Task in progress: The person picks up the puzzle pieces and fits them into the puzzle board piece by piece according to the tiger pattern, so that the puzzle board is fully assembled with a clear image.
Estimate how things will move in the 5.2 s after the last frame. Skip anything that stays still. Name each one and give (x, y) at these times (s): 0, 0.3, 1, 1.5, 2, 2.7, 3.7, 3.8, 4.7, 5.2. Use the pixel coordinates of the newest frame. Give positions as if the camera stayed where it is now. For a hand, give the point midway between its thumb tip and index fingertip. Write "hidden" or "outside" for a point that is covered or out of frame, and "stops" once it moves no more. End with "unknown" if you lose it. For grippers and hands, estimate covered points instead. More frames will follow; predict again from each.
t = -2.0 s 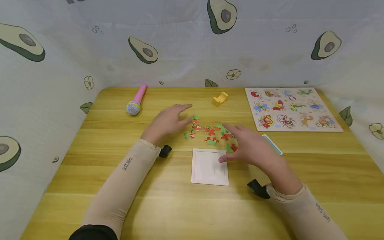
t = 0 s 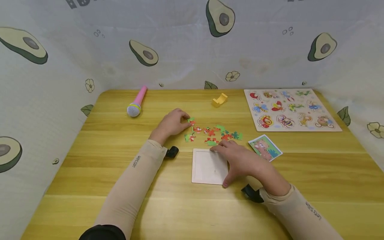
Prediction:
square wooden puzzle board: (210, 166) (209, 165) (210, 164) (209, 165) (209, 165) (209, 156) stops
green and orange corner jigsaw piece: (191, 122) (191, 122) (193, 119) (196, 139) (199, 156) (200, 147) stops
left hand: (197, 121) (197, 121) (198, 120) (201, 140) (204, 157) (205, 148) (207, 148) (207, 147) (206, 150) (207, 154)
right hand: (223, 169) (223, 168) (224, 168) (223, 167) (223, 167) (223, 159) (226, 158) (226, 158) (224, 153) (234, 137)

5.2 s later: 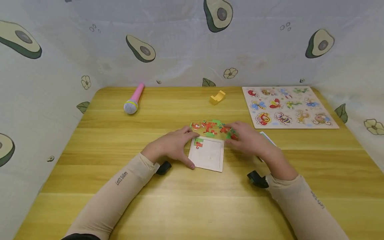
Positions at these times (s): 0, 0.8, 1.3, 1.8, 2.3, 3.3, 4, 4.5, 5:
mostly green edge jigsaw piece: (217, 123) (218, 122) (218, 122) (221, 124) (211, 137) (208, 141) stops
right hand: (232, 134) (224, 123) (224, 124) (227, 125) (220, 139) (216, 142) (214, 142) (212, 146) (212, 147)

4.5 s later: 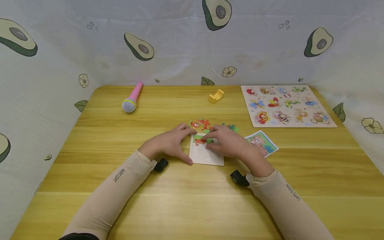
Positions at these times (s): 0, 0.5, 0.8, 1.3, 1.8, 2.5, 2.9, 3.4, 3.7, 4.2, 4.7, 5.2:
orange tiger cheek jigsaw piece: (194, 125) (194, 125) (194, 125) (194, 125) (194, 125) (194, 125) (194, 125) (194, 124) (191, 127) (188, 129) stops
left hand: (202, 148) (203, 148) (203, 148) (203, 148) (203, 148) (198, 137) (193, 130) (195, 129) (194, 127) stops

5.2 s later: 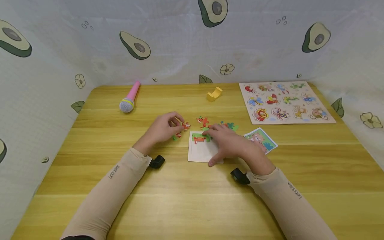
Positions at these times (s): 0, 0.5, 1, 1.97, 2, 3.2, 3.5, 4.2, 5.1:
orange tiger cheek jigsaw piece: (185, 125) (196, 143) (199, 146) stops
left hand: (191, 127) (198, 142) (202, 145) (207, 148) stops

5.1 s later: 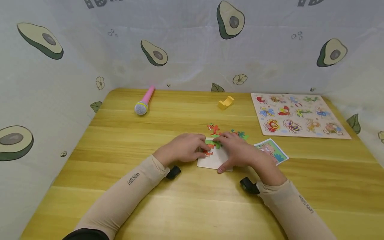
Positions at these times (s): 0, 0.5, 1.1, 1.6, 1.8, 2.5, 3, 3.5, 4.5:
left hand: (215, 155) (215, 155) (214, 152) (214, 147) (213, 146) (214, 147) (213, 149) (213, 149) (211, 152)
right hand: (221, 156) (221, 156) (222, 156) (222, 155) (222, 155) (222, 156) (223, 157) (224, 154) (243, 137)

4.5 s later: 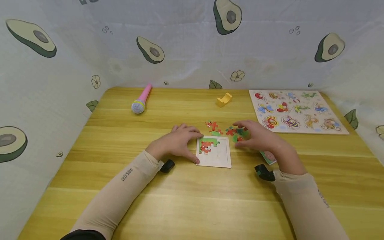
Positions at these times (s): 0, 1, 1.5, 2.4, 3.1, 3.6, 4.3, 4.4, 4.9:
orange tiger eye jigsaw piece: (212, 125) (212, 125) (213, 125) (217, 122) (223, 139) (214, 150) stops
right hand: (242, 134) (220, 122) (220, 124) (225, 123) (232, 141) (224, 151) (221, 153) stops

